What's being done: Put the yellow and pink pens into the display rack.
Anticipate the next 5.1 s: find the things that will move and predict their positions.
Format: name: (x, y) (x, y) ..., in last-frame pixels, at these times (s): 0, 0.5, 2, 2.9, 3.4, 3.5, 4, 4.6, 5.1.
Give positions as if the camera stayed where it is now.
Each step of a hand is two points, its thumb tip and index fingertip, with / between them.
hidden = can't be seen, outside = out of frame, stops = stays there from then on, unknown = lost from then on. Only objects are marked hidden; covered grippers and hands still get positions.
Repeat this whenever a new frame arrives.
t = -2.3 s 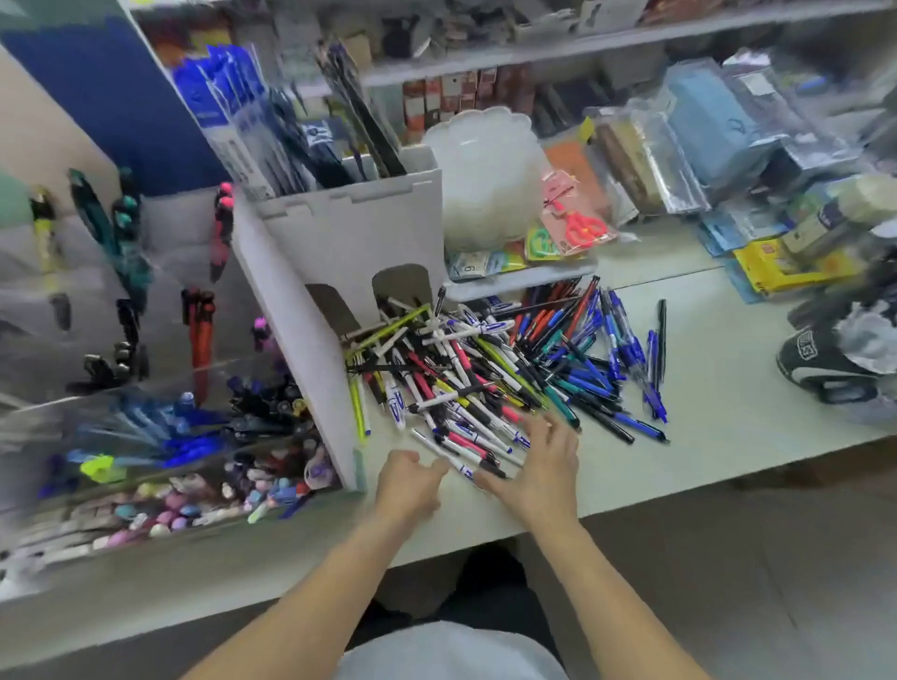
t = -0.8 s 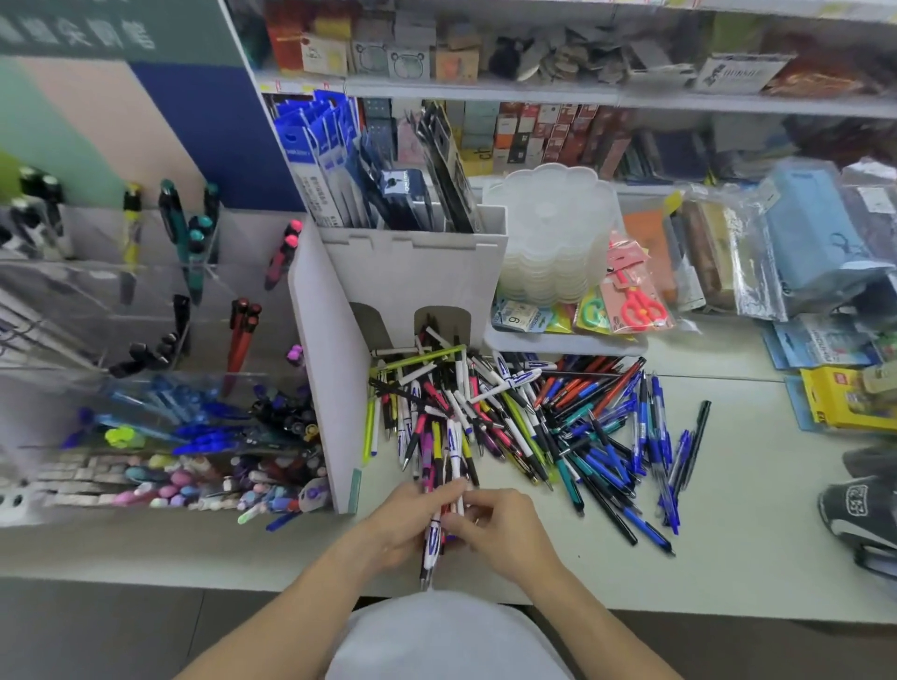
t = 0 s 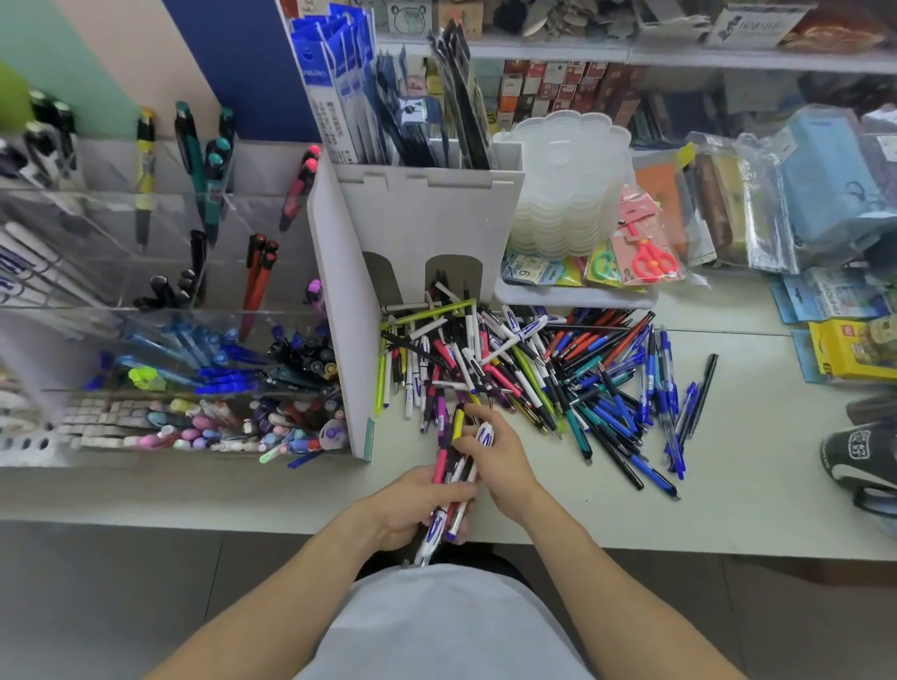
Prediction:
bunch of white pens with blue clips: (458, 498) (455, 504) (524, 466) (470, 375) (442, 398) (439, 395) (442, 392) (506, 365) (528, 439)
pair of pink and black pens: (437, 477) (438, 489) (500, 469) (433, 433) (400, 406) (398, 406) (397, 412) (422, 444) (408, 440)
yellow and black pen: (454, 442) (452, 476) (500, 435) (409, 394) (388, 377) (386, 376) (381, 380) (401, 385) (400, 393)
left hand: (479, 490)/(474, 496) (480, 500)/(477, 508) (543, 444)/(551, 463) (454, 383)/(472, 379) (439, 372)/(455, 376) (439, 374)/(451, 374) (428, 367)/(448, 373) (442, 418)/(445, 382) (438, 394)/(449, 410)
right hand: (456, 443)/(462, 412) (450, 433)/(456, 434) (534, 407)/(533, 381) (514, 389)/(531, 385) (453, 451)/(462, 393) (457, 445)/(458, 388) (462, 420)/(468, 393) (564, 395)/(562, 372) (589, 407)/(574, 402)

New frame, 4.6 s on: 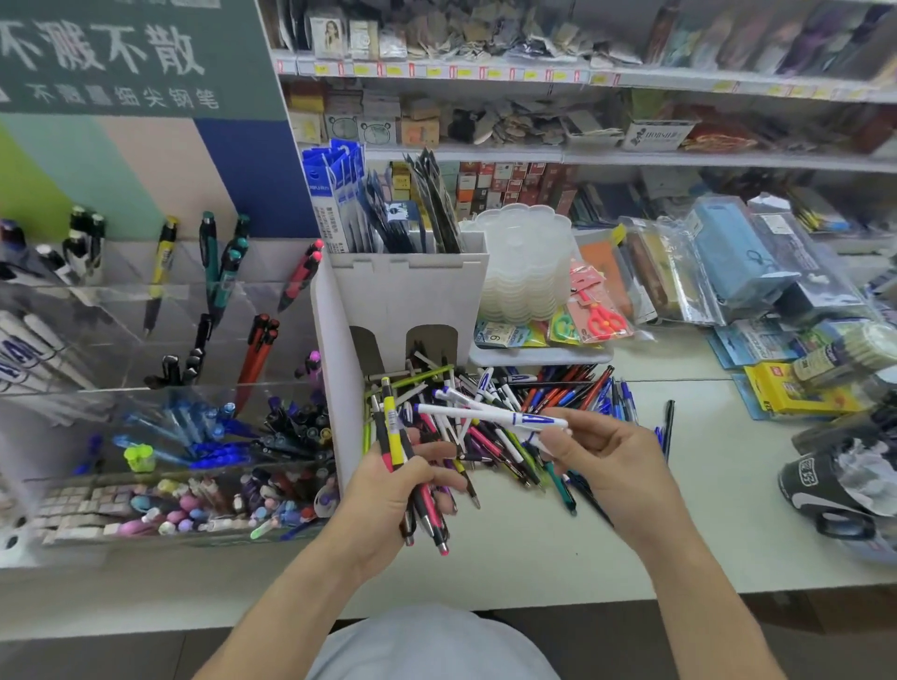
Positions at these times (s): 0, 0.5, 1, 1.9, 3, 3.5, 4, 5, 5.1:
bunch of white pens with blue clips: (491, 415) (514, 482) (454, 509) (445, 464) (12, 362) (4, 355) stops
white pen with blue clip: hidden (430, 447) (416, 450) (386, 457) outside outside outside (33, 503) (14, 522)
pair of pink and black pens: (418, 498) (404, 495) (421, 494) (369, 515) outside outside outside outside outside
yellow and black pen: (395, 442) (394, 450) (429, 460) (372, 458) outside outside outside outside outside
black and white pen: hidden hidden hidden (384, 486) outside outside outside outside outside
left hand: (435, 470)/(436, 437) (430, 448)/(441, 463) (462, 464)/(477, 483) (409, 472)/(432, 465) outside/(8, 488) outside/(4, 486) outside/(16, 489) outside/(66, 491) outside/(41, 512)
right hand: (544, 436)/(540, 417) (567, 446)/(553, 442) (475, 448)/(474, 444) (446, 388)/(444, 404) outside outside outside (43, 542)/(71, 536) (23, 488)/(58, 464)

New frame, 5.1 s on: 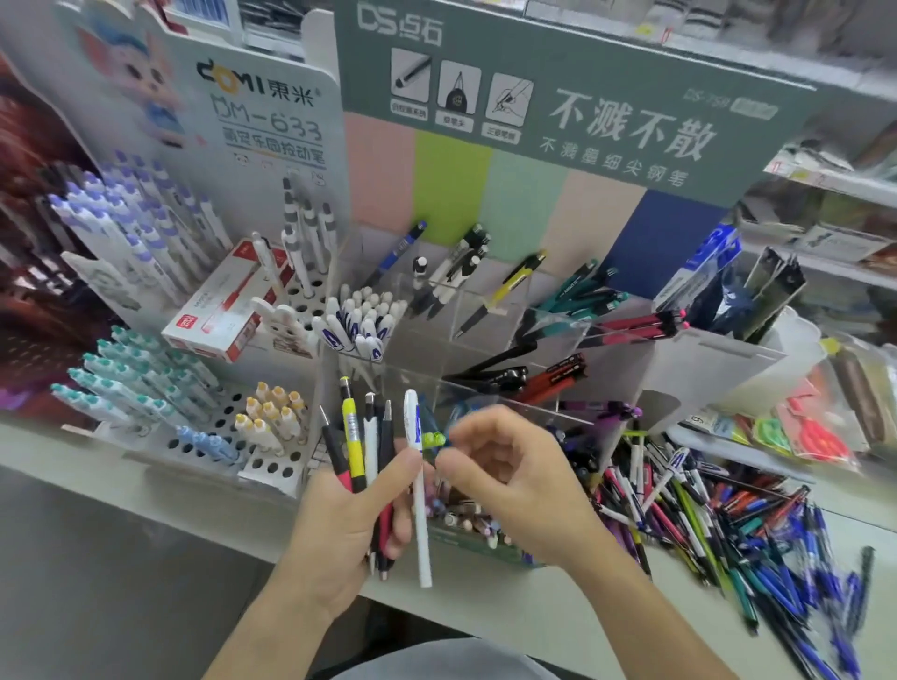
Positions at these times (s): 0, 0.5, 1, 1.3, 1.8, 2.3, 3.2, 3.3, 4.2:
white pen with blue clip: (418, 487) (417, 312) (374, 330) hidden hidden hidden hidden hidden hidden
pair of pink and black pens: (364, 491) (335, 480) (349, 474) (361, 483) (411, 523) (478, 547) (574, 444) (586, 429) (685, 389)
yellow and black pen: (353, 443) (316, 436) (341, 423) (354, 430) (409, 467) (462, 493) (398, 481) (401, 481) (507, 381)
black and white pen: (371, 451) (324, 436) (346, 427) (363, 433) (421, 477) (480, 522) (428, 526) (434, 510) (542, 397)
left hand: (415, 456)/(428, 484) (356, 441)/(376, 424) (372, 439)/(396, 410) (390, 441)/(421, 453) (454, 498)/(470, 479) (451, 460)/(496, 527) (449, 475)/(439, 520) (472, 477)/(480, 503) (589, 399)/(598, 414)
right hand: (434, 461)/(446, 445) (443, 299)/(463, 285) (386, 330)/(389, 325) (364, 354)/(375, 325) (440, 451)/(444, 432) (517, 479)/(530, 469) (645, 441)/(638, 427) (652, 447)/(647, 434) (728, 375)/(711, 357)

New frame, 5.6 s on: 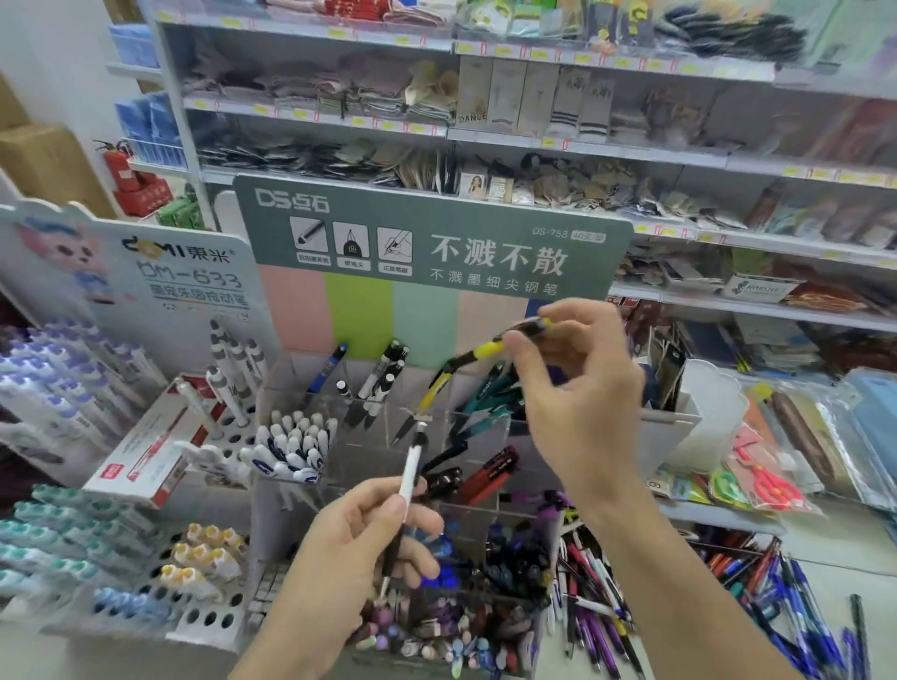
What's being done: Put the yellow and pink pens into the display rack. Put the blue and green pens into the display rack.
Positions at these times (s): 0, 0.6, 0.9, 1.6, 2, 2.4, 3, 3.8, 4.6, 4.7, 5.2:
yellow and black pen: (493, 346) (428, 389) (426, 381) stops
black and white pen: (408, 484) (344, 336) (378, 350) (380, 365) (366, 374) stops
bunch of clear blue pens: (810, 627) (810, 627) (810, 627) (810, 627) (810, 627) (810, 627) (797, 619) (747, 616) (730, 650) (716, 645) (692, 673)
bunch of green, teal and blue pens: hidden hidden hidden hidden hidden (764, 649) (758, 639) (745, 645) outside outside outside
slim black pen: (861, 634) (861, 634) (861, 634) (861, 634) (861, 634) (861, 634) (849, 615) (830, 671) stops
blue and black pen: hidden hidden hidden hidden hidden hidden (836, 670) hidden outside outside hidden
left hand: (406, 500)/(423, 490) (349, 345)/(342, 331) (379, 359)/(373, 357) (370, 378)/(358, 368) (574, 560)/(569, 574) (674, 641)/(666, 630) (741, 645)/(694, 612) (737, 623)/(723, 637) (724, 611)/(689, 630) (714, 620)/(689, 633) (703, 663)/(695, 649)
right hand: (511, 339)/(542, 323) (445, 371)/(447, 347) (400, 387)/(410, 330) (412, 378)/(404, 350) (683, 548)/(689, 550) outside/(792, 650) outside/(814, 627) (746, 655)/(760, 614) (726, 639)/(708, 639) (726, 635)/(709, 652) (697, 646)/(688, 679)

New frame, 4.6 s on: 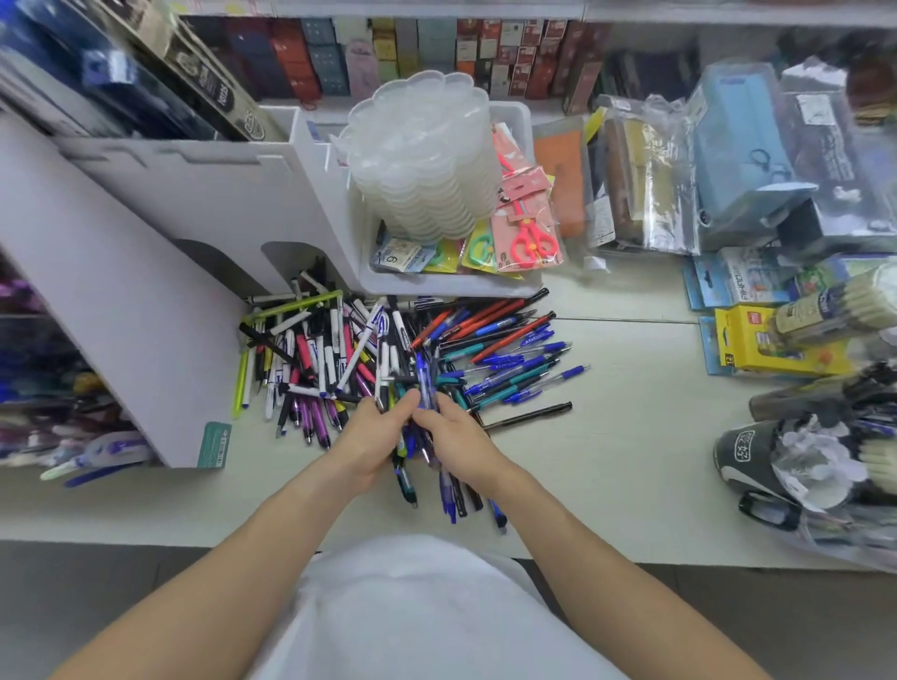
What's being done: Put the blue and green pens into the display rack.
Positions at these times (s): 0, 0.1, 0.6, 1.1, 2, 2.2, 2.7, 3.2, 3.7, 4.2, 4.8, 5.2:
bunch of clear blue pens: (432, 414) (415, 411) (373, 440) (359, 419) (337, 455) (336, 467) (330, 474) (329, 479) (313, 460) (309, 444) (274, 455) (311, 442)
bunch of green, teal and blue pens: (409, 446) (395, 449) (360, 459) (343, 457) (326, 470) (323, 482) (321, 487) (307, 482) (278, 473) (269, 473) (253, 460) (274, 470)
blue and black pen: (492, 505) (494, 508) hidden hidden (486, 486) stops
left hand: (421, 381)/(409, 400) (412, 390)/(407, 402) (384, 429)/(389, 417) (376, 456)/(378, 420) (364, 468)/(367, 460) (368, 504)/(367, 491) (366, 506)/(371, 501) (354, 477)/(355, 465) (326, 453)/(345, 431) (314, 451)/(332, 442) (273, 417)/(314, 418) (289, 434)/(311, 423)
right hand: (416, 406)/(405, 408) (413, 402)/(397, 419) (382, 416)/(379, 442) (381, 399)/(354, 403) (335, 430)/(334, 395) (312, 423)/(333, 416) (333, 408)/(323, 392) (340, 409)/(345, 384) (333, 419)/(346, 363) (344, 374)/(377, 350) (304, 455)/(308, 446) (334, 448)/(344, 430)

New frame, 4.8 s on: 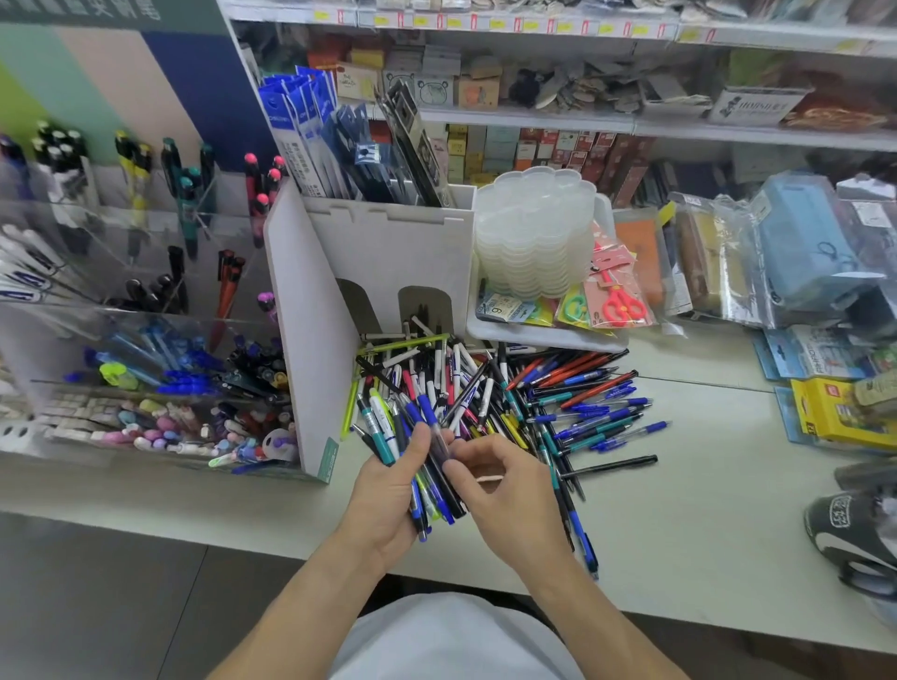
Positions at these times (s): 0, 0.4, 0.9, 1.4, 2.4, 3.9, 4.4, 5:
bunch of clear blue pens: (437, 456) (459, 450) (460, 464) (457, 470) (448, 490) (28, 369) (13, 363) outside
bunch of green, teal and blue pens: (401, 465) (409, 480) (431, 487) (434, 493) (392, 523) outside outside outside
left hand: (423, 429)/(444, 437) (424, 449)/(436, 443) (440, 459)/(452, 447) (450, 473)/(461, 455) (421, 486)/(434, 476) outside outside outside
right hand: (447, 465)/(452, 456) (468, 464)/(476, 448) (468, 479)/(457, 457) (469, 484)/(455, 492) (461, 469)/(432, 512) (55, 372)/(57, 361) (30, 366)/(30, 330) outside

